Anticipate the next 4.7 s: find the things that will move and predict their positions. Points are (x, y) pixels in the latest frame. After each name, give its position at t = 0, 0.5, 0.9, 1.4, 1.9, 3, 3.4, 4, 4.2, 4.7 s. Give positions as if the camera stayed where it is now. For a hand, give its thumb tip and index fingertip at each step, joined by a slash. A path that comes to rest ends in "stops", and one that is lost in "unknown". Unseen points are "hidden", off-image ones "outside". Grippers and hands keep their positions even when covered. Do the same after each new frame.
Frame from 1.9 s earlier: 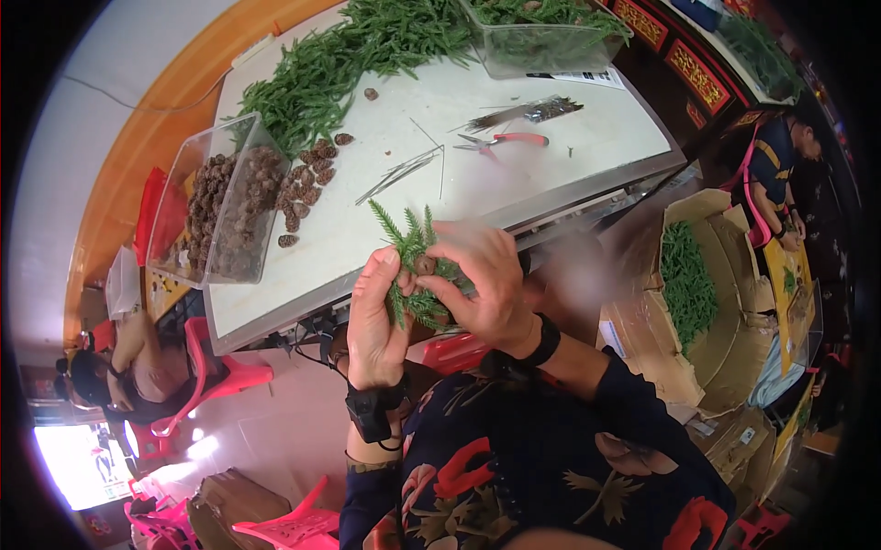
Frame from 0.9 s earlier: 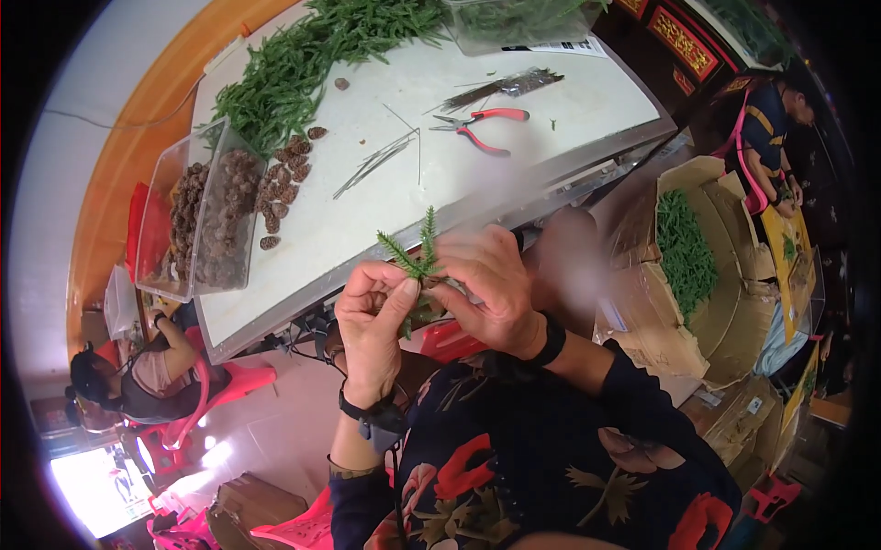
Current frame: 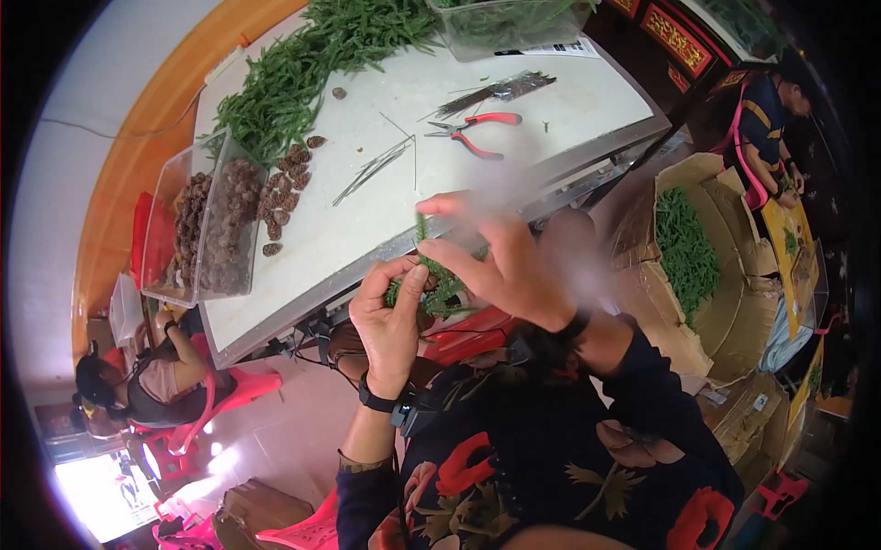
green artificial pine sprig with pine cone: (432, 286) (435, 295) (432, 305) (444, 300) (418, 305) (416, 367) (420, 375) (441, 355) (439, 347) (435, 326)
red-handled needle-nose pliers: (463, 129) (463, 129) (463, 129) (471, 132) (464, 130) (446, 284) (450, 293) (456, 294) (456, 277) (448, 249)
left hand: (418, 271)/(415, 265) (423, 277)/(420, 271) (425, 277)/(428, 276) (422, 281)/(423, 277) (398, 284)/(400, 280) (413, 338)/(413, 335) (409, 350)/(416, 344) (440, 329)/(439, 330) (430, 312)/(433, 316) (417, 294)/(420, 295)
right hand: (438, 244)/(436, 222) (434, 253)/(433, 242) (420, 260)/(416, 248) (502, 159)/(495, 120) (485, 128)/(486, 119) (485, 273)/(460, 268) (486, 295)/(466, 292) (499, 292)/(477, 285) (501, 283)/(485, 273) (505, 263)/(496, 246)

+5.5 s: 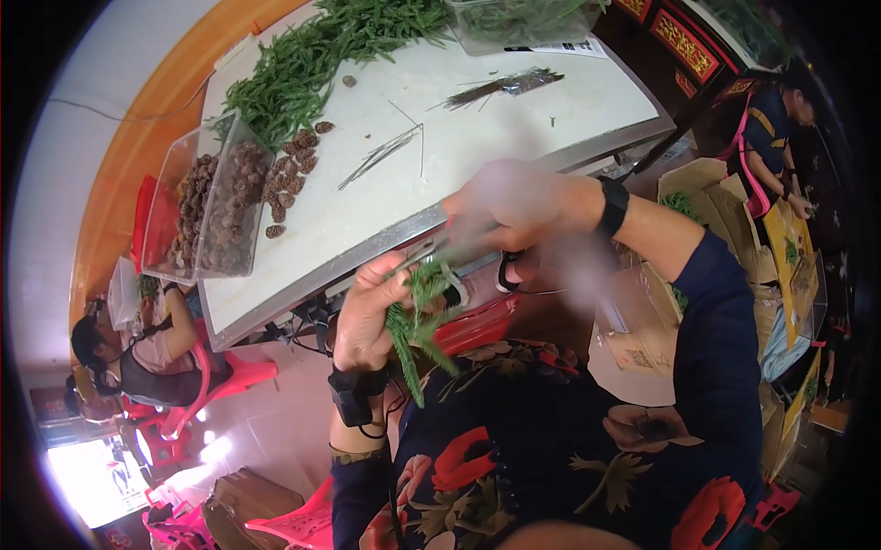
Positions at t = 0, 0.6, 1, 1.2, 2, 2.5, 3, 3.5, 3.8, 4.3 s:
green artificial pine sprig with pine cone: (420, 311) (391, 274) (414, 252) (439, 256) (408, 332) (408, 319) (396, 330) (400, 280) stops
red-handled needle-nose pliers: (446, 238) (521, 177) (682, 206) (591, 178) (420, 259) (428, 247) (410, 259) (419, 246) (423, 245) (427, 247)
left hand: (402, 277)/(409, 268) (371, 243)/(373, 238) (399, 230)/(404, 227) (428, 232)/(433, 231) (401, 294)/(404, 294) (386, 286)/(394, 285) (383, 298)/(394, 288) (395, 272)/(394, 267) (393, 269)/(390, 257) (395, 267)/(390, 256)
right hand: (475, 248)/(455, 236) (518, 190)/(516, 168) (665, 212)/(666, 212) (589, 191)/(584, 173) (458, 257)/(435, 242) (460, 250)/(444, 236) (449, 255)/(433, 240) (465, 267)/(462, 248) (449, 265)/(449, 236) (448, 264)/(453, 234)

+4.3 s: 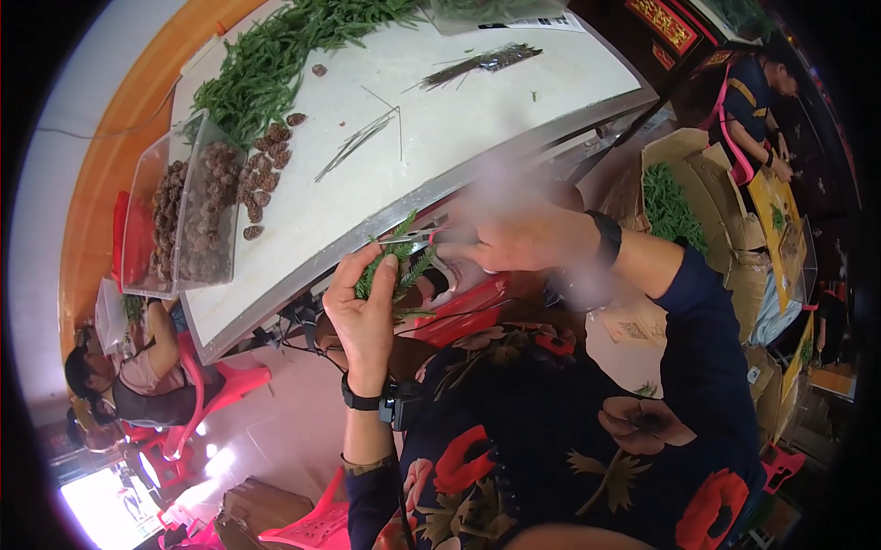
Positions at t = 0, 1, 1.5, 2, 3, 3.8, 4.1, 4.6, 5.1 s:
green artificial pine sprig with pine cone: (396, 272) (402, 274) (383, 275) (392, 276) (385, 283) (487, 285) (528, 249) hidden hidden
red-handled needle-nose pliers: (432, 238) (440, 213) (432, 235) (432, 233) (451, 137) (426, 101) stops
left hand: (389, 262)/(383, 251) (395, 260)/(391, 251) (379, 269)/(370, 264) (384, 263)/(380, 260) (362, 275)/(368, 252) (451, 263)/(434, 225) (428, 252)/(406, 223) (314, 217)/(306, 215) (291, 189)/(288, 217)
right hand: (451, 254)/(454, 220) (474, 222)/(469, 199) (453, 270)/(453, 255) (470, 271)/(472, 251) (458, 168)/(466, 145) (485, 235)/(492, 232) (540, 188)/(546, 209) (571, 4)/(571, 24) (476, 76)/(506, 83)

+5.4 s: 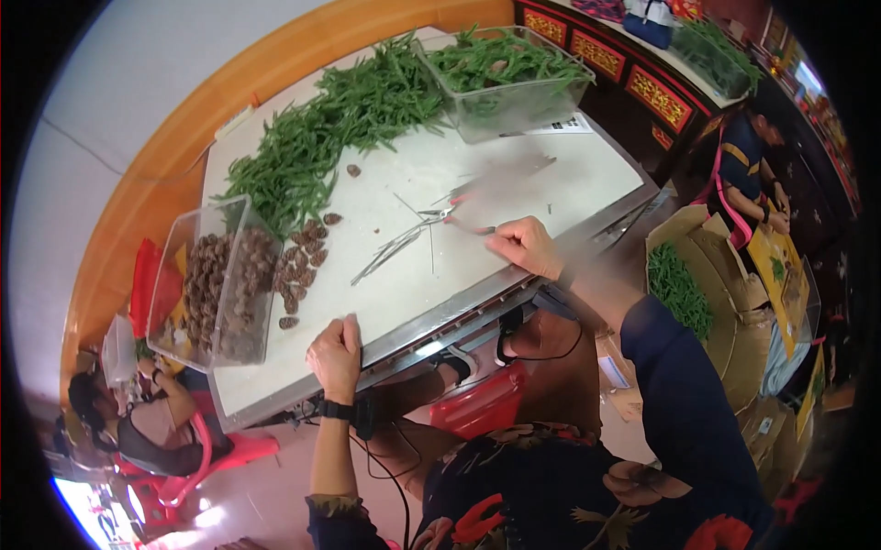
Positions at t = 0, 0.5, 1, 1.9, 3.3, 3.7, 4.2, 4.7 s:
thin metal wire: hidden hidden hidden hidden (496, 299) (524, 323) (545, 356) (564, 365)
left hand: (349, 317)/(343, 341) (398, 311)/(391, 331) (400, 311)/(394, 332) (370, 255)/(365, 250) (477, 303)/(475, 302) (501, 329)/(499, 327) (518, 353)/(524, 346) (540, 360)/(551, 352)
right hand: (489, 244)/(506, 250) (513, 251)/(525, 257) (518, 248)/(540, 253) (455, 258)/(461, 264) (518, 300)/(515, 294) (544, 320)/(544, 314) (565, 344)/(568, 345) (586, 356)/(591, 355)

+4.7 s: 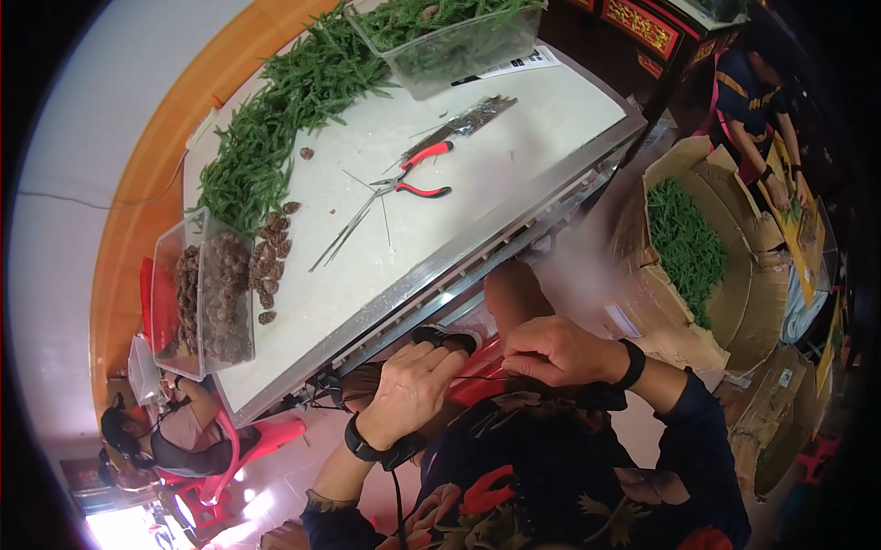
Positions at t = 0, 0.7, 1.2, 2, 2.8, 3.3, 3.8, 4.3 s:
thin metal wire: (479, 378) (465, 388) (410, 423) (359, 430) (441, 370) (340, 428) (297, 434) (324, 421)
small brown pine cone: hidden hidden hidden hidden hidden (279, 428) (293, 436) (317, 417)
left hand: (450, 371)/(461, 362) (431, 395)/(440, 383) (374, 430)/(373, 424) (346, 446)/(341, 436) (253, 226)/(253, 222) (282, 430)/(280, 416) (293, 444)/(281, 418) (319, 425)/(307, 403)
right hand: (509, 366)/(518, 364) (489, 388)/(501, 388) (437, 414)/(450, 415) (377, 429)/(366, 425) (466, 360)/(460, 358) (355, 430)/(350, 425) (311, 433)/(305, 429) (341, 425)/(335, 421)

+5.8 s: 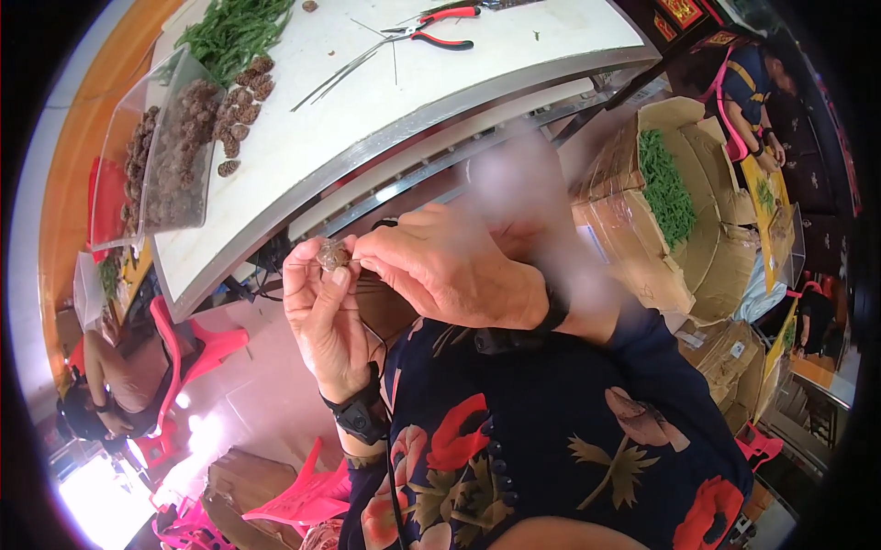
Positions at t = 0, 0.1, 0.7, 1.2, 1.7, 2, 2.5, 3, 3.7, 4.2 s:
thin metal wire: (352, 258) (350, 284) (376, 185) outside outside (368, 46) (424, 81) (409, 51) (430, 69) (452, 79)
small brown pine cone: (332, 256) (331, 278) (357, 189) outside outside (349, 63) (391, 109) (382, 75) (417, 88) (442, 97)
left hand: (338, 273)/(310, 240) (337, 298)/(308, 264) (364, 205)/(341, 175) outside outside (317, 68)/(322, 55) (354, 109)/(357, 93) (355, 73)/(354, 65) (392, 82)/(397, 78) (414, 91)/(423, 89)
right hand: (378, 268)/(365, 260) (380, 296)/(367, 285) (397, 194)/(390, 185) (460, 1)/outside outside (401, 48)/(395, 41) (459, 92)/(457, 87) (433, 63)/(433, 57) (454, 59)/(457, 57) (471, 70)/(473, 69)

